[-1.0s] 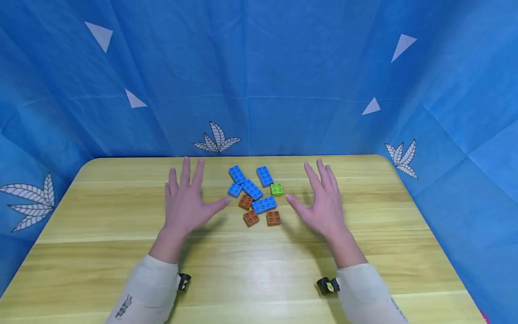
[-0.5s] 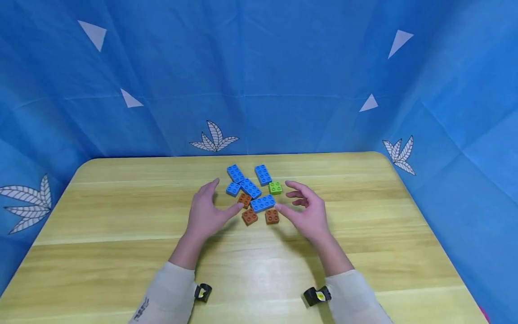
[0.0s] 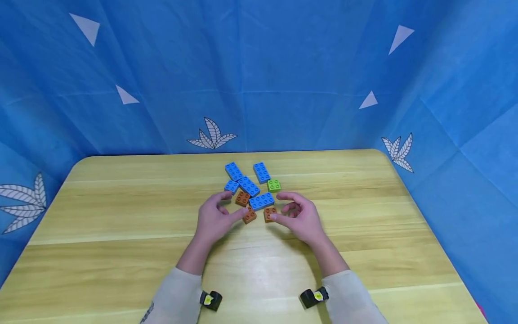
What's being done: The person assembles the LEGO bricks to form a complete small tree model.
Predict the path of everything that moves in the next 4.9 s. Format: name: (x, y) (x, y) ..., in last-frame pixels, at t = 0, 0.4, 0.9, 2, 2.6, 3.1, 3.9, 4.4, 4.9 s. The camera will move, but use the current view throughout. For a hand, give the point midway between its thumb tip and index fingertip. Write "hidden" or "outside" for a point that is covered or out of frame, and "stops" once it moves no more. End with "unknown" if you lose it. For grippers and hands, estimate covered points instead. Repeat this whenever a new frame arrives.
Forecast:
brown square brick: (270, 214) (270, 214) (268, 212) (266, 203) (263, 205) (259, 207) (255, 208) stops
left hand: (242, 200) (246, 208) (248, 215) (253, 212) (254, 212) (254, 211) (254, 212) (253, 207) (255, 208)
right hand: (277, 206) (275, 210) (273, 210) (271, 203) (267, 205) (264, 206) (259, 207) stops

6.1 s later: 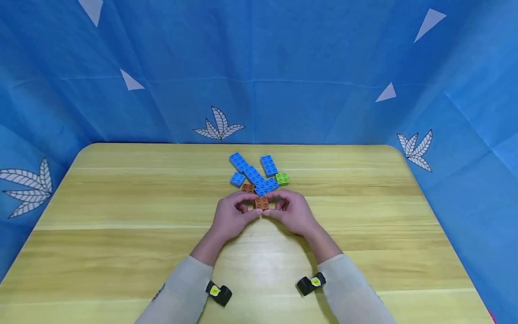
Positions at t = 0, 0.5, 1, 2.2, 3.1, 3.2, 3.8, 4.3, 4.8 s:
brown square brick: (248, 188) (248, 188) (247, 189) (247, 191) (246, 192) (247, 192) (252, 193) (260, 198) (262, 198)
left hand: (262, 203) (257, 199) (251, 186) (248, 189) (248, 191) (248, 191) (253, 193) (261, 198) (264, 199)

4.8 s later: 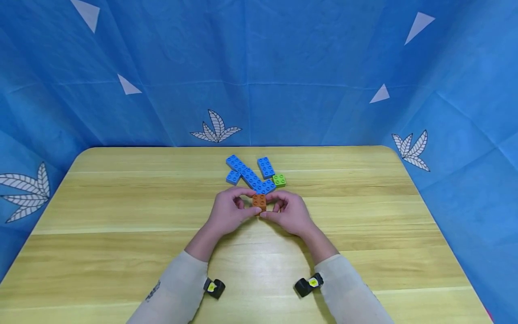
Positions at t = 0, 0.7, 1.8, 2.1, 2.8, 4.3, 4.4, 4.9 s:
brown square brick: (259, 200) (260, 200) (261, 201) (261, 202) (266, 200) (270, 199) stops
right hand: (264, 206) (264, 207) (265, 207) (265, 207) (270, 206) (275, 204) stops

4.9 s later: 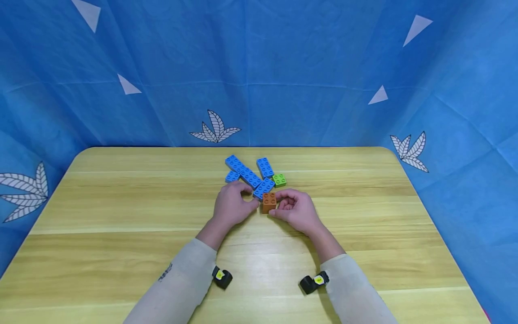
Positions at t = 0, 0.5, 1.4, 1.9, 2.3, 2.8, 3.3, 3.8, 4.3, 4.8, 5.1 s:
long blue brick: (264, 188) (264, 189) (252, 195) (250, 195) (251, 189) (255, 190) (257, 193) stops
left hand: (257, 195) (261, 195) (247, 197) (248, 195) (249, 190) (252, 191) (255, 194) stops

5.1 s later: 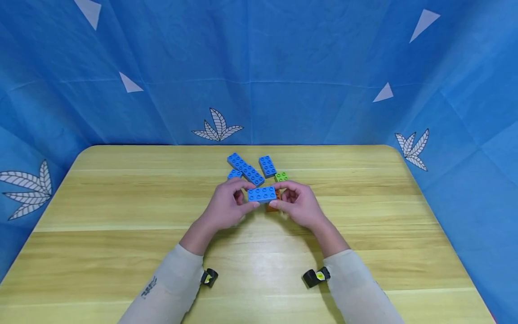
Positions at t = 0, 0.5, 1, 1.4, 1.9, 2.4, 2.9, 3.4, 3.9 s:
right hand: (273, 195) (274, 195) (274, 195) (273, 195) (273, 196) (274, 196) (272, 197) (271, 198) (281, 181)

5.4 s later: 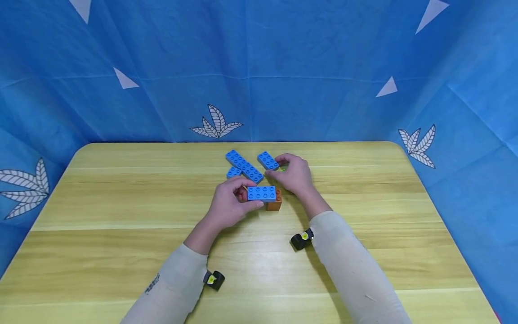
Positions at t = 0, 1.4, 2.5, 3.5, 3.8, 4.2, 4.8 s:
long blue brick: (268, 162) (288, 172) (286, 191) stops
left hand: (262, 194) (261, 194) (265, 192) (278, 192) stops
right hand: (273, 166) (296, 176) (295, 191) (294, 191) (293, 192) (290, 193) (287, 193)

